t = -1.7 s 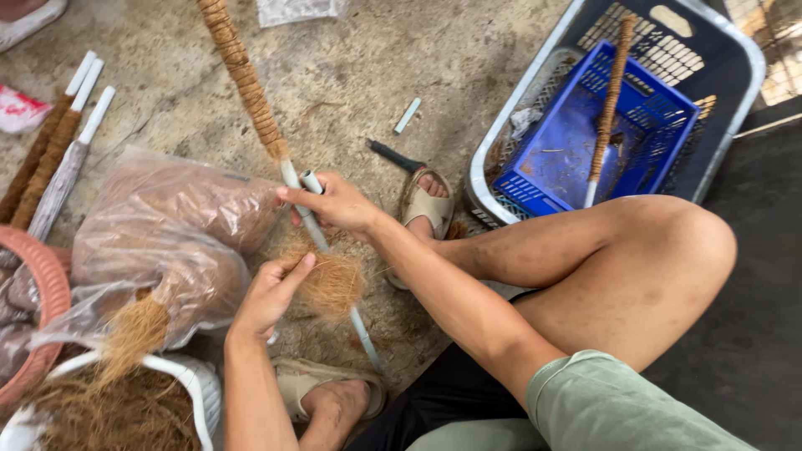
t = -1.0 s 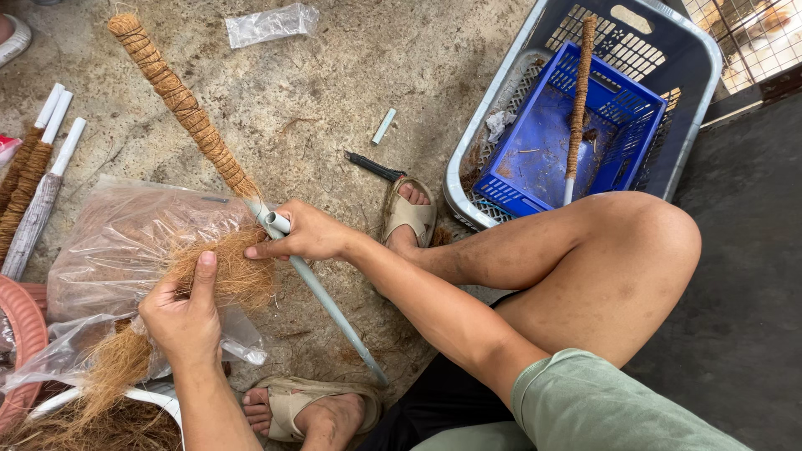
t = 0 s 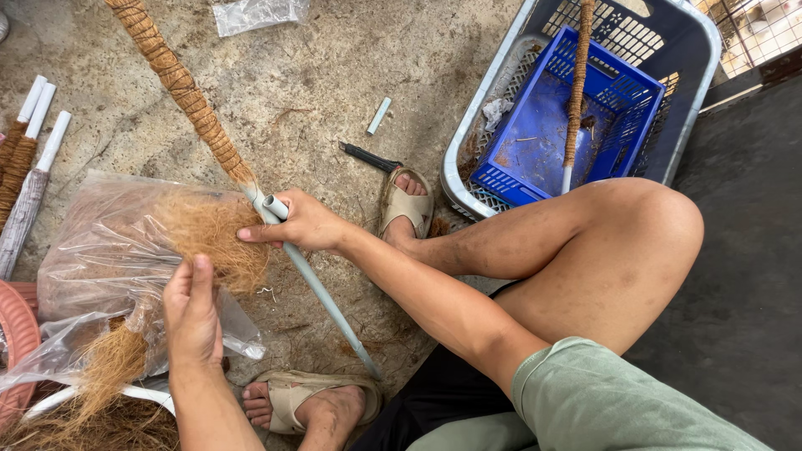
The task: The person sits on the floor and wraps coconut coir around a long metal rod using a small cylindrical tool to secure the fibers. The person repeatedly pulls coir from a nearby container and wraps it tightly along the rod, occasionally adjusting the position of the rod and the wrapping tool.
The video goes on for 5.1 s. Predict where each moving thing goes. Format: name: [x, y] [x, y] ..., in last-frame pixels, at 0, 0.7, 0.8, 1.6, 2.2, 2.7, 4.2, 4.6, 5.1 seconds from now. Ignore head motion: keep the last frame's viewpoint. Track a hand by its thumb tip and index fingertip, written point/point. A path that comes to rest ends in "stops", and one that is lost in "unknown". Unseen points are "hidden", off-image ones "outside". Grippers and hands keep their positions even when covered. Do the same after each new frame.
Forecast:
long grey rod partly wrapped in coir: [253, 193] [256, 188] [254, 186] [259, 183] [264, 180] [265, 178] [268, 181] [267, 176] [281, 163]
short grey pipe tool: [277, 208] [280, 202] [280, 201] [283, 198] [285, 195] [286, 194] [289, 195] [289, 195] [297, 181]
tuft of golden coir fiber: [218, 239] [228, 226] [228, 224] [233, 216] [235, 211] [233, 210] [228, 203] [229, 196] [241, 189]
left hand: [209, 263]/[207, 265] [232, 246]/[238, 243] [241, 247]/[242, 241] [256, 250]/[254, 244] [252, 248]/[252, 242] [253, 249]/[254, 243] [255, 244]/[259, 237] [252, 235]/[255, 232] [250, 238]/[255, 234]
right hand: [242, 241]/[278, 238] [245, 236]/[278, 236] [245, 233]/[278, 234] [245, 227]/[276, 229] [248, 220]/[279, 225] [250, 229]/[284, 226] [252, 225]/[282, 225] [252, 217]/[273, 219] [260, 201]/[284, 199]

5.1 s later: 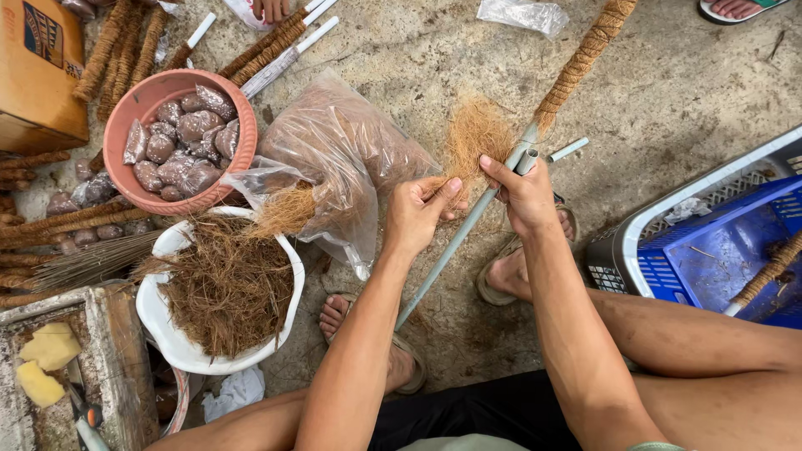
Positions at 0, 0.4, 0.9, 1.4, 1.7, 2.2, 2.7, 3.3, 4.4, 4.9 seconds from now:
long grey rod partly wrapped in coir: [525, 142] [519, 141] [527, 144] [551, 136] [690, 151] [571, 152] [599, 138] outside outside outside
short grey pipe tool: [526, 163] [520, 164] [522, 170] [546, 157] [676, 171] [574, 171] [552, 215] hidden hidden hidden
tuft of golden coir fiber: [479, 144] [474, 141] [481, 150] [503, 133] [641, 122] [521, 145] [405, 143] [392, 148] [404, 147] [412, 145]
left hand: [460, 185]/[458, 185] [475, 188]/[473, 191] [472, 186]/[471, 194] [476, 189]/[471, 191] [433, 186]/[431, 196] [525, 149]/[512, 156] [403, 144]/[405, 151] [386, 150]/[392, 156] [399, 150]/[401, 158] [409, 148]/[410, 157]
right hand: [485, 162]/[504, 171] [470, 166]/[488, 175] [480, 166]/[497, 186] [501, 146]/[519, 167] [638, 152]/[640, 170] [541, 165]/[545, 178] [540, 201]/[527, 207] outside outside unknown

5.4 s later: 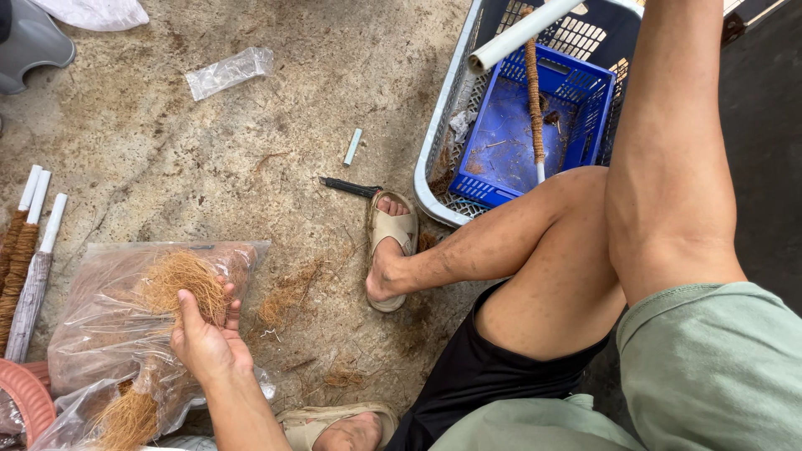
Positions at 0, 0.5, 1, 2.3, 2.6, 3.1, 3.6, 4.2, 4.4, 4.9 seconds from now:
long grey rod partly wrapped in coir: [545, 16] [559, 25] [601, 20] outside [438, 2] [104, 331] [115, 380] [144, 316] [148, 336] [179, 337]
short grey pipe tool: hidden hidden hidden hidden hidden [230, 348] [200, 361] [169, 330] [157, 318] [186, 318]
tuft of golden coir fiber: [183, 284] [185, 282] [179, 282] [184, 277] [118, 325] outside outside [33, 423] [72, 392] [109, 391]
left hand: [180, 291]/[194, 292] [181, 287]/[197, 286] [176, 290]/[191, 284] [181, 284]/[196, 275] [109, 332]/[126, 314] outside/[13, 370] outside/[29, 364] [74, 447]/[124, 400] [96, 430]/[145, 384] [45, 428]/outside
right hand: outside outside [578, 18]/[569, 20] outside [382, 55]/[387, 43] [216, 370]/[213, 358] [190, 403]/[160, 383] [117, 357]/[97, 341] [119, 373]/[125, 357] [150, 380]/[157, 356]

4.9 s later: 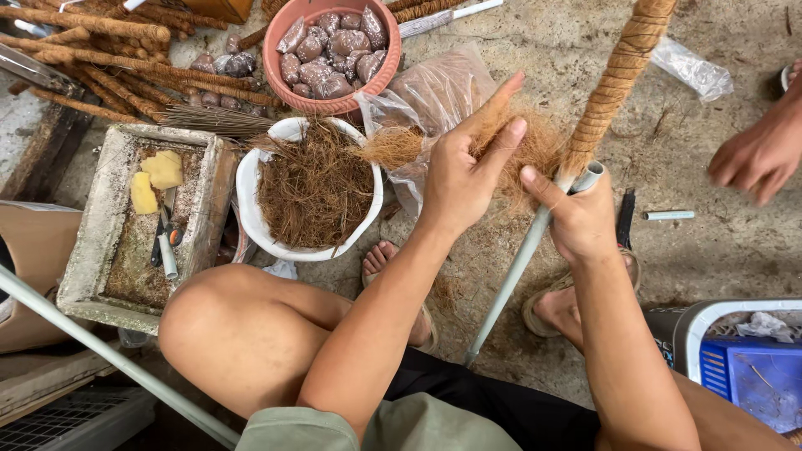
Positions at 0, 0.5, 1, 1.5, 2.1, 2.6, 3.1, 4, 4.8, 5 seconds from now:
long grey rod partly wrapped in coir: [565, 179] [572, 184] [550, 184] [538, 183] [578, 175] [515, 203] [514, 185] [548, 190] stops
short grey pipe tool: [586, 178] [597, 180] [586, 175] [564, 180] [591, 178] [559, 182] [532, 185] [564, 188] stops
tuft of golden coir fiber: [526, 153] [527, 165] [516, 161] [463, 145] [419, 138] [479, 159] [475, 140] [521, 146] [534, 157] [528, 155]
left hand: [519, 131]/[515, 88] [506, 146]/[531, 114] [510, 157]/[492, 187] [443, 133]/[445, 163] [396, 130]/[404, 135] [465, 162]/[461, 166] [458, 143]/[462, 130] [511, 141]/[521, 118] [506, 167]/[526, 118] [514, 150]/[528, 140]
right hand: [523, 173]/[538, 169] [528, 180]/[548, 152] [528, 186]/[537, 158] [505, 197]/[516, 177] [550, 162]/[547, 162] [499, 190]/[489, 188] [486, 185]/[498, 166] [522, 176]/[520, 176] stops

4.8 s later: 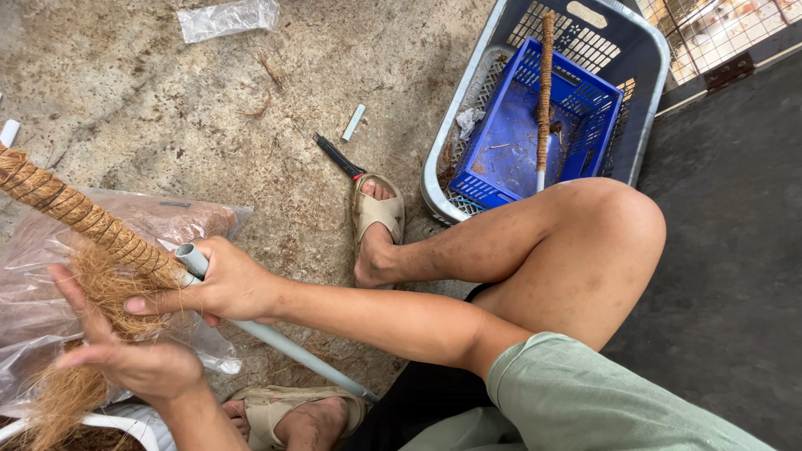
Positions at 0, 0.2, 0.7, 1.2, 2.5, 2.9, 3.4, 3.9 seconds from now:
long grey rod partly wrapped in coir: [184, 278] [184, 280] [225, 243] [206, 245] [220, 244] [211, 234] [199, 254] [207, 250]
short grey pipe tool: [193, 261] [191, 260] [228, 219] [218, 225] [219, 222] [213, 212] [209, 231] [212, 226]
tuft of golden coir fiber: [119, 291] [118, 289] [103, 277] [126, 247] [168, 292] [95, 286] [131, 278] [151, 281]
left hand: [84, 359]/[57, 277] [87, 315]/[110, 267] [89, 318]/[123, 305] [135, 281]/[168, 273] [113, 303]/[77, 280] [64, 303]/[57, 291] [115, 301]/[111, 286] [141, 278]/[136, 270]
right hand: [135, 315]/[148, 300] [137, 314]/[149, 303] [177, 264]/[163, 209] [167, 266]/[172, 256] [196, 275]/[187, 260] [182, 259]/[163, 232] [170, 278]/[176, 266] [186, 277]/[187, 264]

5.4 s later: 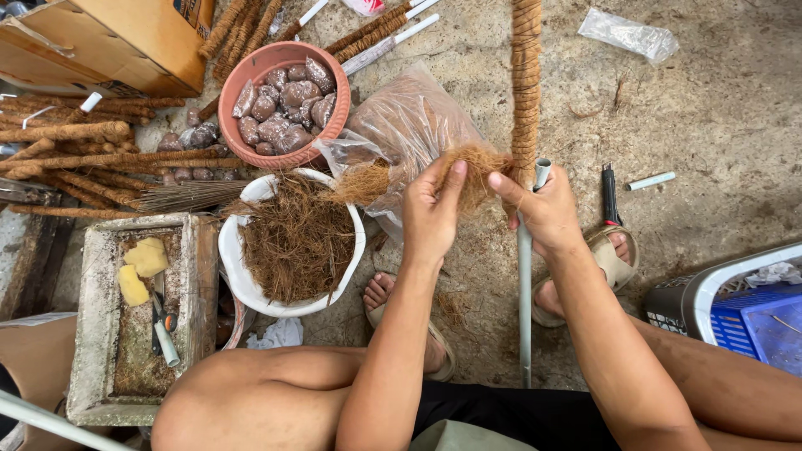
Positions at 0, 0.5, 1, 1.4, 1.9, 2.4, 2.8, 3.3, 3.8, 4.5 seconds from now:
long grey rod partly wrapped in coir: [523, 185] [507, 201] [503, 206] [507, 206] [517, 203] [528, 193] [532, 201] [531, 198] [522, 197] [463, 187]
short grey pipe tool: [541, 174] [523, 186] [516, 191] [518, 190] [526, 186] [542, 177] [547, 182] [546, 179] [537, 177] [505, 167]
tuft of golden coir fiber: [476, 174] [465, 211] [460, 228] [469, 229] [479, 231] [497, 228] [495, 227] [497, 229] [474, 193] [396, 186]
left hand: [463, 167]/[470, 157] [483, 187]/[484, 172] [477, 201]/[484, 186] [475, 209]/[475, 192] [475, 211]/[490, 187] [494, 199]/[500, 193] [487, 208]/[498, 182] [493, 206]/[500, 200] [462, 187]/[469, 181] [379, 175]/[383, 162]
right hand: [490, 179]/[493, 173] [473, 205]/[475, 188] [467, 220]/[474, 211] [474, 223]/[480, 213] [481, 223]/[485, 209] [496, 214]/[496, 200] [496, 215]/[497, 201] [499, 215]/[499, 200] [488, 211]/[489, 173] [458, 189]/[474, 179]

